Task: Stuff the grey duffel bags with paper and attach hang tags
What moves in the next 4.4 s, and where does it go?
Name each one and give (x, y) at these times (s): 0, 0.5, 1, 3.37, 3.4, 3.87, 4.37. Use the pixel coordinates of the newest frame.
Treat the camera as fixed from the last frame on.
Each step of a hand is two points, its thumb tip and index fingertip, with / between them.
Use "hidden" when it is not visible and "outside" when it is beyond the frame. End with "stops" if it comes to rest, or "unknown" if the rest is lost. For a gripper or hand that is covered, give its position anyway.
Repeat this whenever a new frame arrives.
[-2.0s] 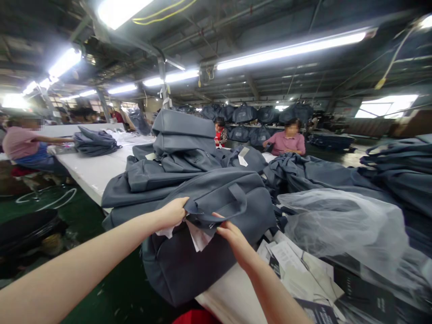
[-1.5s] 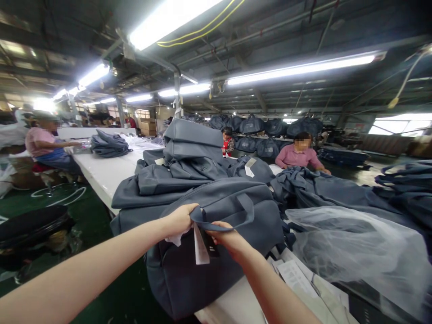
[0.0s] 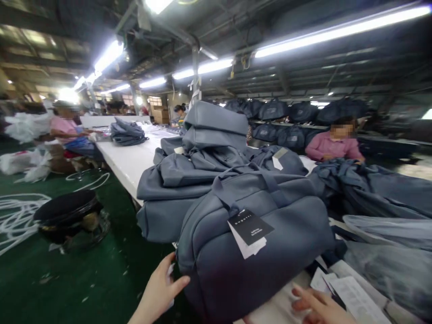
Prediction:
grey duffel bag: (253, 241) (240, 236) (263, 159) (277, 147) stops
grey duffel bag: hidden hidden hidden outside outside (261, 232) (260, 302)
black and white hang tags: (248, 232) (274, 245) (298, 133) (271, 137) stops
right hand: (292, 282)/(293, 291) (280, 254)/(274, 255) unknown

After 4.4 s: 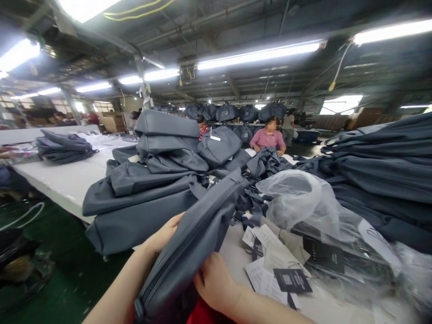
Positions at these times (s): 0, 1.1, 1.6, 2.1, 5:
grey duffel bag: (189, 252) (187, 245) (186, 236) (182, 235) (186, 234)
crumpled white paper: hidden (213, 192) (213, 183) (168, 232) (167, 234)
left hand: (190, 223)/(192, 217) (204, 177)/(204, 178) (140, 261)/(137, 259) (154, 254)/(162, 250) (163, 240)/(161, 237)
right hand: (193, 270)/(190, 271) (216, 196)/(211, 176) (215, 181)/(211, 177) (180, 226)/(168, 227) (176, 232)/(177, 234)

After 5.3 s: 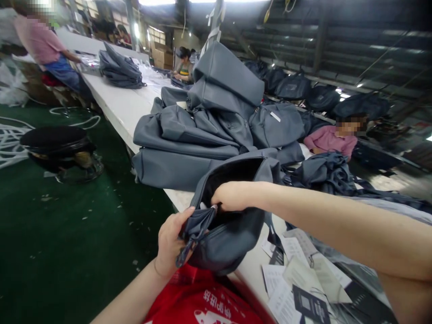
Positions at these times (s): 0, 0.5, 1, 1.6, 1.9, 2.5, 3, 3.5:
grey duffel bag: (228, 216) (232, 219) (234, 209) stops
left hand: (196, 227)/(193, 209) (205, 244)/(205, 225) (197, 231)/(200, 225) (185, 226)/(183, 242) (174, 235)/(175, 245) (177, 245)/(181, 246) (181, 259)/(180, 269) (181, 261)/(177, 268)
right hand: (220, 210)/(217, 212) (224, 223)/(224, 226) (183, 241)/(178, 237) (190, 239)/(188, 241) (193, 242)/(191, 247) (191, 252)/(185, 250) (181, 251)/(190, 252) (183, 254)/(191, 254)

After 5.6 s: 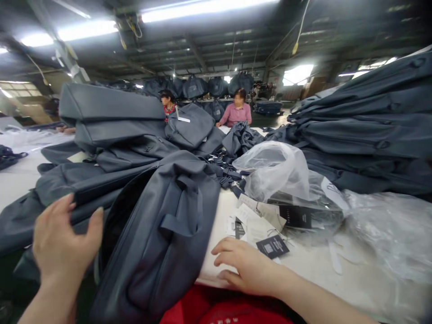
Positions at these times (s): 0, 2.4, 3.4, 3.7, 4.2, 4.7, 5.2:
black and white hang tags with QR code: (272, 247) (270, 246) (269, 202) (260, 199) (251, 214) (249, 211) (225, 206)
left hand: (102, 207)/(74, 192) (219, 283)/(222, 276) (279, 288)/(279, 261) (264, 249)/(264, 232) (237, 217)/(237, 214) (215, 199)/(211, 185) (212, 198)/(208, 181)
right hand: (219, 275)/(214, 269) (287, 239)/(289, 243) (274, 179)/(273, 183) (265, 174)/(265, 178) (244, 189)/(245, 195) (246, 194)/(243, 199) (225, 203)/(224, 197)

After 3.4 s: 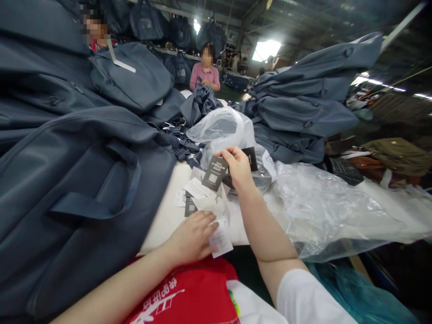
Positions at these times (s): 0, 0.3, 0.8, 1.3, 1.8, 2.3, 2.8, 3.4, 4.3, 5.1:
black and white hang tags with QR code: (215, 173) (206, 170) (199, 185) (196, 183) (170, 180) (170, 184) (161, 173) (176, 183) (146, 249) (32, 308)
left hand: (215, 245)/(218, 223) (210, 215)/(212, 200) (185, 190)/(185, 186) (154, 173)/(150, 155) (149, 171)/(144, 151) (160, 180)/(137, 153) (161, 181)/(161, 174) (177, 189)/(177, 192) (157, 223)/(160, 219) (49, 317)/(83, 287)
right hand: (222, 149)/(222, 153) (214, 143)/(213, 148) (192, 160)/(194, 167) (195, 166)/(192, 172) (170, 176)/(170, 170) (180, 165)/(183, 168) (182, 180)/(185, 175) (186, 181)/(179, 173) (161, 177)/(150, 166) (84, 216)/(48, 206)

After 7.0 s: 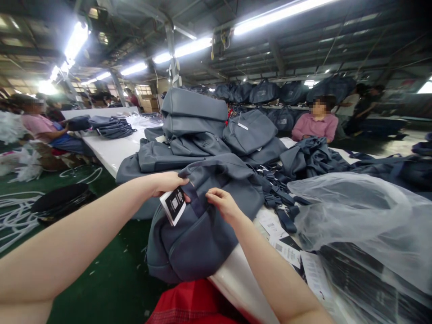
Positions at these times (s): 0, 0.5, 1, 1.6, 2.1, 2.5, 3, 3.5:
black and white hang tags with QR code: (174, 204) (174, 210) (183, 222) (194, 226) (189, 227) (189, 221) (188, 228) (208, 214)
left hand: (189, 179)/(191, 189) (187, 186)/(184, 194) (182, 194)/(184, 199) (193, 199)/(193, 193) (187, 196)/(188, 197) (189, 200)/(188, 200) (181, 213)/(190, 198) (183, 179)/(183, 185)
right hand: (206, 195)/(207, 195) (204, 210)/(195, 206) (181, 220)/(174, 225) (197, 223)/(191, 222) (188, 224)/(186, 224) (192, 212)/(190, 215) (186, 220)/(186, 223) (209, 216)/(210, 215)

